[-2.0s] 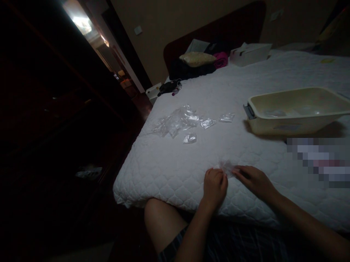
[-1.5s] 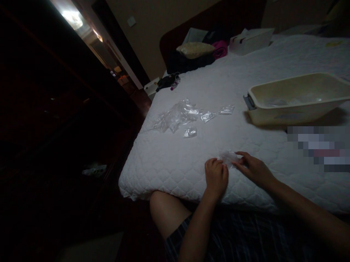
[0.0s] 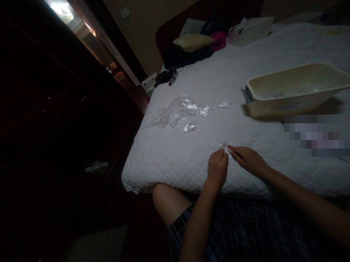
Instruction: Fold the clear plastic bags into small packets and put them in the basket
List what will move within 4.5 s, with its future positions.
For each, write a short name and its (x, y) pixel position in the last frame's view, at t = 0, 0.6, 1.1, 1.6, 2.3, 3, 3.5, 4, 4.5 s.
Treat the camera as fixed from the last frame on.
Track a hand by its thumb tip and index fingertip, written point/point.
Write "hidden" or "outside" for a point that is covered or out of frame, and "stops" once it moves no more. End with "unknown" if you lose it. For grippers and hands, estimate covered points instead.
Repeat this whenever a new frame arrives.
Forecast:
small folded clear plastic bag: (225, 149) (227, 148) (225, 149) (226, 150) (231, 155) (232, 155) (231, 151) (232, 153) (241, 147)
left hand: (227, 158)/(229, 155) (227, 158)/(228, 154) (226, 158)/(227, 152) (225, 158)/(226, 151) (226, 160)/(226, 153) (225, 157)/(223, 157) (224, 156)/(222, 157) (225, 158)/(225, 157) (227, 162)/(228, 154)
right hand: (231, 153)/(226, 147) (237, 156)/(232, 151) (235, 159)/(227, 153) (233, 157)/(227, 151) (240, 158)/(235, 157) (241, 153)/(239, 151) (239, 153)/(238, 145) (238, 150)/(239, 152) (247, 141)/(247, 142)

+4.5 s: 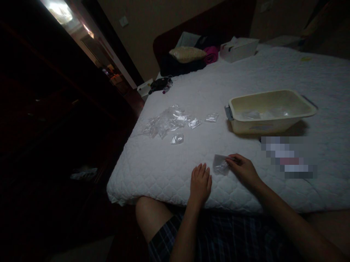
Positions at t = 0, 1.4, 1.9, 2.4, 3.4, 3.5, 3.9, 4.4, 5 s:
small folded clear plastic bag: (220, 164) (276, 114) (265, 121) (267, 118) (271, 115) (271, 115) (271, 115) (271, 115) hidden
crinkled clear plastic bag: (177, 139) (177, 139) (177, 139) (177, 139) (177, 139) (177, 139) (178, 137) (195, 146) (204, 157)
left hand: (209, 177)/(210, 169) (207, 175)/(211, 169) (207, 175)/(210, 169) (208, 175)/(210, 169) (204, 174)/(205, 168) (198, 167)/(199, 162) (182, 143)/(182, 139) (192, 148)/(191, 148) (202, 160)/(200, 158)
right hand: (225, 159)/(227, 159) (274, 113)/(273, 108) (270, 122)/(268, 120) (264, 106)/(270, 113) (206, 160)/(201, 156) (206, 160)/(201, 155) (207, 159)/(202, 156) (207, 158)/(203, 156) (208, 159)/(207, 153)

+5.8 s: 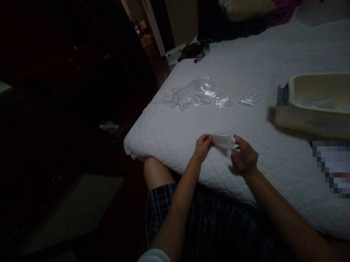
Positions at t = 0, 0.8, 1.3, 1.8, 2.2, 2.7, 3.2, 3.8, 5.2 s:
crinkled clear plastic bag: (224, 141) (232, 136) (220, 141) (225, 139) (223, 145) (224, 141) (224, 141) (222, 155) (220, 152)
left hand: (213, 135)/(212, 138) (210, 141)/(216, 135) (213, 134)/(213, 139) (192, 130)/(207, 137) (218, 138)/(211, 137) (204, 130)/(210, 133) (196, 130)/(213, 133) (199, 130)/(214, 139) (213, 128)/(218, 132)
right hand: (230, 153)/(235, 140) (232, 144)/(234, 150) (226, 146)/(232, 152) (244, 139)/(242, 140) (239, 141)/(240, 150) (245, 141)/(244, 135) (238, 138)/(239, 135) (239, 144)/(237, 139) (231, 147)/(232, 141)

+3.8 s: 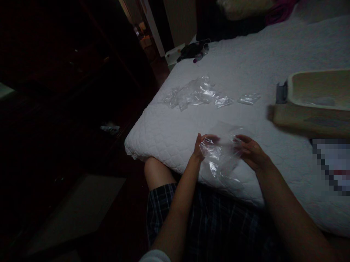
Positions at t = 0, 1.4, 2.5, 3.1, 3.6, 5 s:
crinkled clear plastic bag: (222, 154) (220, 151) (228, 156) (231, 156) (243, 150) (229, 150)
left hand: (199, 130)/(214, 138) (212, 127)/(217, 131) (220, 130)/(226, 136) (224, 139)/(225, 135) (224, 158)/(221, 155) (211, 148)/(212, 141)
right hand: (239, 143)/(236, 137) (231, 146)/(232, 140) (240, 140)/(239, 135) (247, 138)/(247, 140) (265, 125)/(268, 128) (222, 142)/(222, 134)

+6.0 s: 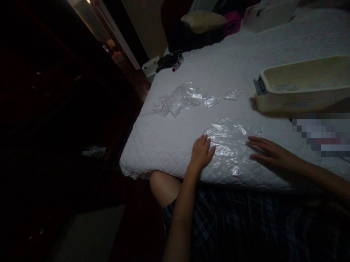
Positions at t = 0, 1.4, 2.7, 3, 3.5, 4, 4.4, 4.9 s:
left hand: (215, 148)/(212, 140) (215, 157)/(216, 154) (217, 154)/(214, 153) (217, 153)/(215, 151) (221, 156)/(220, 154) (220, 158)/(221, 156) (221, 161)/(221, 161) (221, 162)/(221, 162)
right hand: (252, 154)/(245, 144) (220, 167)/(215, 159) (226, 152)/(225, 146) (227, 152)/(226, 152) (228, 152)/(227, 153) (236, 159)/(230, 157) (237, 164)/(228, 161) (231, 161)/(228, 160)

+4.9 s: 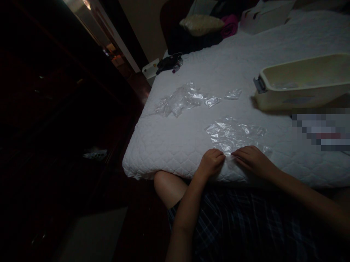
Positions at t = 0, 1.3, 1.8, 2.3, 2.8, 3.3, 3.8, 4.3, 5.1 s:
left hand: (224, 160)/(224, 160) (225, 159)/(223, 159) (225, 159)/(224, 159) (233, 161)/(235, 156) stops
right hand: (235, 159)/(232, 157) (228, 147)/(226, 147) (232, 144)/(227, 143) (251, 152)/(245, 150) (251, 155)/(243, 152) (251, 155)/(242, 153) (253, 156)/(244, 156) (250, 158)/(243, 156) (244, 152)/(242, 151)

